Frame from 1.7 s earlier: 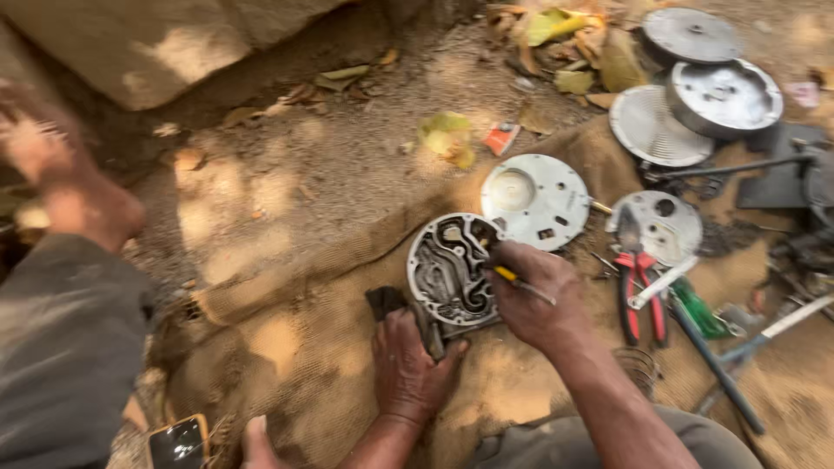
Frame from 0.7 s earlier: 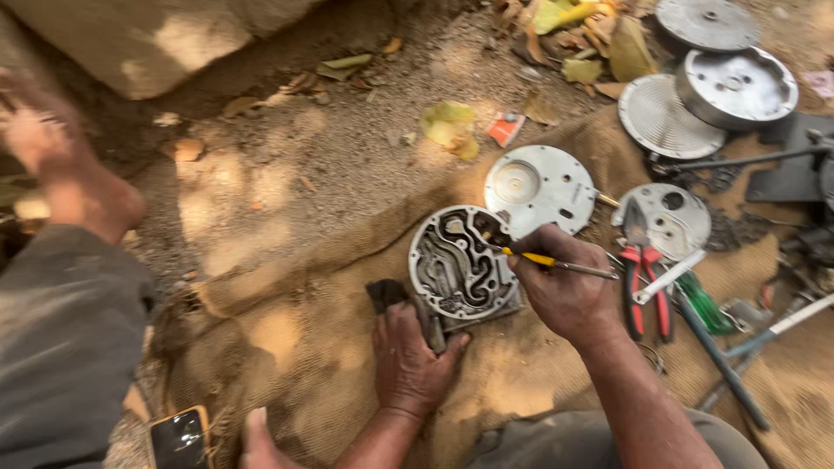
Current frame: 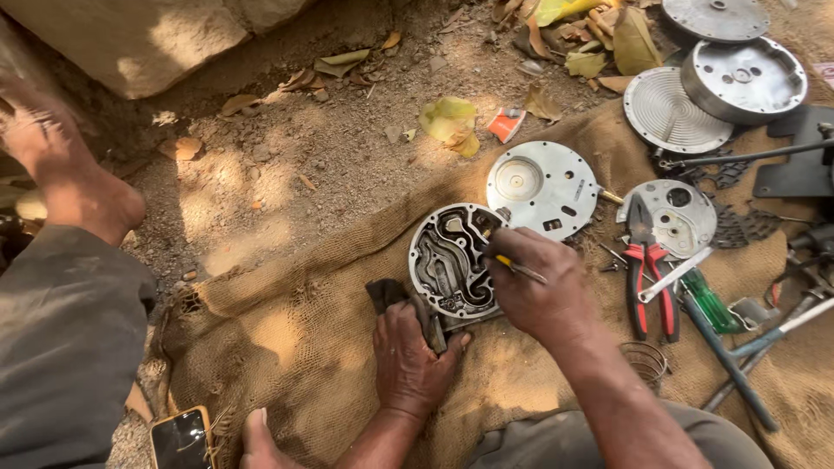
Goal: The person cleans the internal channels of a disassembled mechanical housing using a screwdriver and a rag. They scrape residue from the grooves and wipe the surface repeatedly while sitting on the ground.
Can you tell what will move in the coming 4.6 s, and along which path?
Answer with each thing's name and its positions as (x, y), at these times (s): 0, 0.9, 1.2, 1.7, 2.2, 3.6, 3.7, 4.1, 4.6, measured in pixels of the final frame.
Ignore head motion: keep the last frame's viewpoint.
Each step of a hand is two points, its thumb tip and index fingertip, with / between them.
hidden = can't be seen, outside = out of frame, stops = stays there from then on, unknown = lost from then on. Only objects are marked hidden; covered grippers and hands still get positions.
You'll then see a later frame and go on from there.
yellow-handled screwdriver: (506, 262) (513, 269) (520, 243) (571, 223) (529, 249) (520, 256) (514, 262) (526, 274) (516, 277)
dark rag: (390, 296) (393, 294) (387, 298) (391, 291) (393, 272) (392, 275) stops
round metal housing with channels: (461, 261) (462, 258) (453, 261) (473, 274) (465, 270) stops
left hand: (466, 343)/(417, 312) (464, 340)/(417, 310) (463, 338)/(417, 311) (461, 344)/(414, 301) (486, 342)/(412, 263) (486, 344)/(415, 267) stops
right hand: (495, 260)/(495, 260) (498, 264)/(493, 259) (493, 256)/(493, 248) (532, 235)/(530, 226) (510, 258)/(510, 251) (498, 256)/(503, 256) (494, 262)/(500, 260) (503, 267)/(513, 264) (498, 270)/(507, 268)

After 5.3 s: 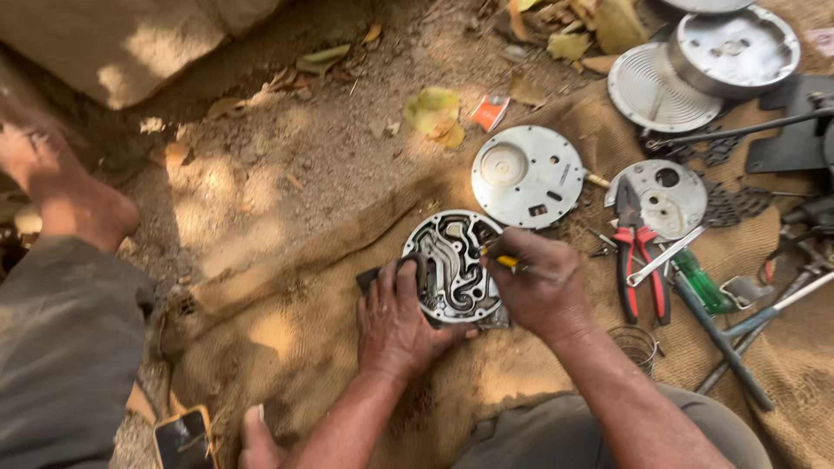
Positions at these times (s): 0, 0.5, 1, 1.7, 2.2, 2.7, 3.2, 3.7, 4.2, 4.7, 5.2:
yellow-handled screwdriver: (508, 262) (503, 263) (505, 281) (506, 263) (522, 254) (506, 274) (508, 267) (521, 263) (497, 258) (572, 189) (573, 183)
dark rag: (380, 274) (382, 267) (381, 286) (377, 276) (375, 273) (378, 272) (382, 273) (377, 265) (383, 275) (393, 267) (409, 249)
round metal housing with channels: (455, 266) (459, 261) (460, 275) (456, 265) (456, 263) (457, 263) (460, 265) (460, 258) (460, 263) (468, 256) (462, 232)
left hand: (480, 338)/(410, 261) (481, 330)/(411, 256) (480, 343)/(412, 266) (479, 336)/(411, 262) (479, 337)/(412, 264) (480, 332)/(410, 261) (480, 335)/(413, 258) (480, 329)/(412, 257) (482, 329)/(414, 258) (459, 324)/(423, 255) (443, 290)/(410, 235)
right hand: (486, 259)/(495, 256) (483, 256)/(489, 251) (485, 272)/(492, 263) (488, 258)/(492, 257) (489, 256)/(506, 250) (495, 265)/(498, 267) (487, 257)/(493, 257) (500, 261)/(504, 253) (478, 252)/(480, 251) (549, 183)/(552, 181) (555, 177)/(557, 169)

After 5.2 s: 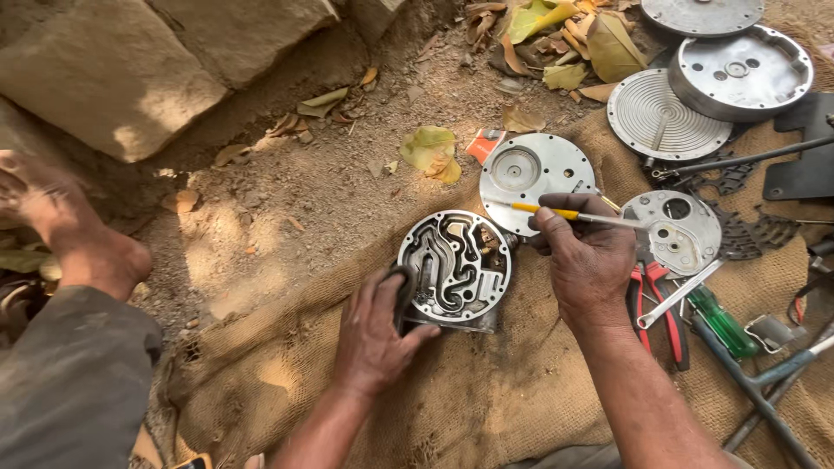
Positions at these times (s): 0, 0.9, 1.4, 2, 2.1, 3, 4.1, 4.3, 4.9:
yellow-handled screwdriver: (560, 214) (497, 235) (503, 260) (499, 274) (504, 278) (494, 267) (483, 275) (485, 283) (492, 264)
dark rag: (395, 287) (349, 319) stops
left hand: (437, 327)/(399, 271) (472, 328)/(408, 249) (482, 329)/(417, 248) (490, 332)/(416, 254) stops
right hand: (541, 208)/(543, 200) (475, 235)/(475, 236) (476, 254)/(484, 248) (474, 269)/(477, 255) (478, 268)/(477, 255) (470, 263)/(468, 253) (466, 271)/(467, 252) (471, 280)/(469, 264) (471, 261)/(471, 248)

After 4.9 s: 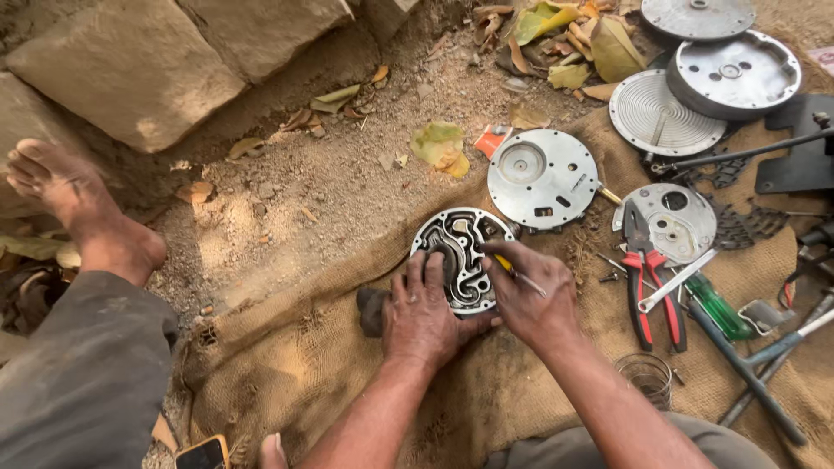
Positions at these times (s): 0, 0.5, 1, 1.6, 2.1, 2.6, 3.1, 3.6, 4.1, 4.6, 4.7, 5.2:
yellow-handled screwdriver: (506, 264) (513, 247) (522, 223) (490, 192) (472, 200) (488, 186) (472, 199) (463, 203) (457, 206) (457, 205) (464, 195) (461, 202)
right hand: (485, 261)/(485, 250) (491, 244)/(491, 239) (498, 225)/(496, 216) (474, 200)/(479, 190) (462, 213)/(465, 202) (472, 199)/(475, 188) (461, 211)/(466, 208) (459, 212)/(462, 207) (459, 214)/(458, 195) (463, 207)/(457, 194) (462, 209)/(464, 202) (457, 203)/(461, 204)

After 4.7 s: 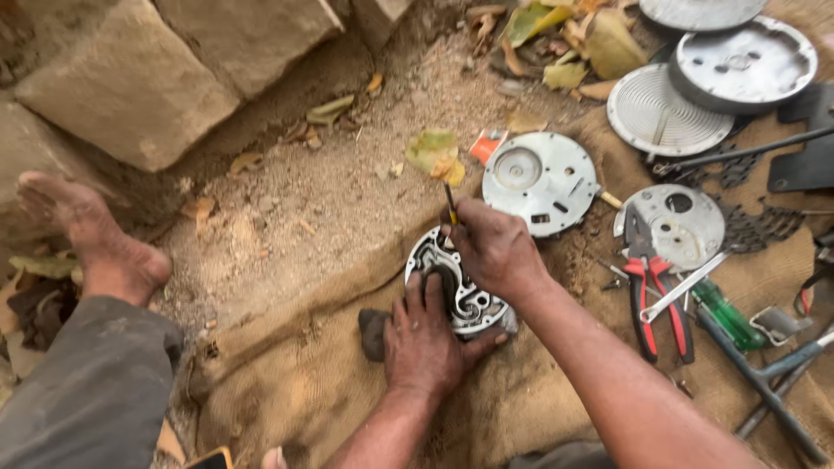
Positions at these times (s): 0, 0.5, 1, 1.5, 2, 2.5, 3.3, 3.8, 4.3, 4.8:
yellow-handled screwdriver: (452, 214) (450, 221) (444, 231) (521, 172) (477, 206) (479, 202) (510, 221) (587, 188) (587, 181) (584, 177)
dark rag: (373, 334) (373, 334) (373, 334) (373, 334) (373, 334) (373, 334) (373, 334) (396, 249) (401, 267) (427, 240)
left hand: (505, 345)/(428, 276) (504, 346)/(427, 277) (505, 350)/(428, 279) (505, 342)/(426, 279) (504, 346)/(425, 281) (504, 347)/(428, 279) (497, 345)/(427, 278) (405, 251)/(402, 237) (500, 244)/(480, 202) (430, 272)/(419, 232)
right hand: (451, 228)/(452, 220) (445, 222)/(450, 222) (441, 233)/(442, 215) (495, 177)/(498, 164) (463, 219)/(465, 208) (463, 217)/(467, 209) (492, 232)/(496, 229) (567, 184)/(571, 182) (568, 174)/(571, 169) (563, 176)/(565, 173)

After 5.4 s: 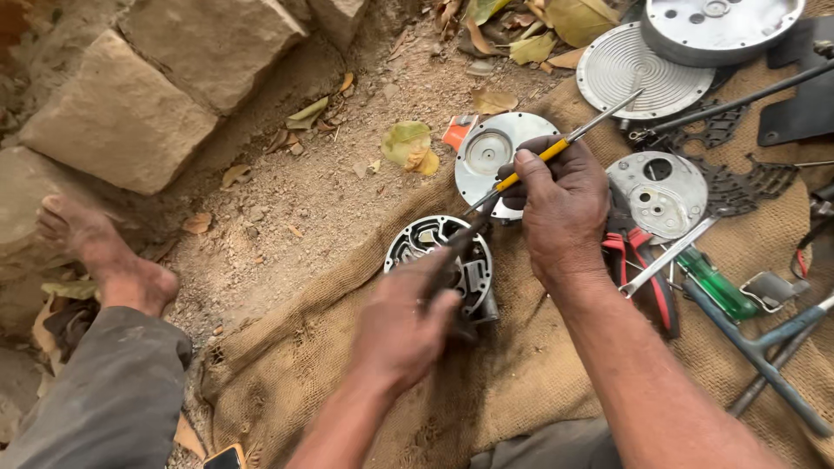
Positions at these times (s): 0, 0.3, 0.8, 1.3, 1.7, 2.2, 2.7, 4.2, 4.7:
yellow-handled screwdriver: (545, 156) (538, 155) (528, 164) (545, 153) (561, 154) (538, 151) (542, 146) (529, 153) (527, 153)
dark rag: (450, 261) (481, 238) (477, 255) (386, 271) (380, 240) (440, 193) (438, 269) (402, 245) (397, 238)
left hand: (450, 305)/(438, 263) (496, 287)/(482, 237) (493, 242)/(481, 234) (392, 260)/(382, 286) (355, 215)/(379, 207) (465, 223)/(449, 191) (426, 318)/(429, 284) (428, 295)/(424, 264) (429, 279)/(424, 262)
right hand: (522, 154)/(525, 149) (522, 153)/(525, 147) (510, 161)/(513, 157) (530, 146)/(532, 142) (541, 145)/(541, 141) (523, 144)/(526, 141) (523, 142)/(528, 138) (510, 150)/(513, 145) (510, 150)/(512, 144)

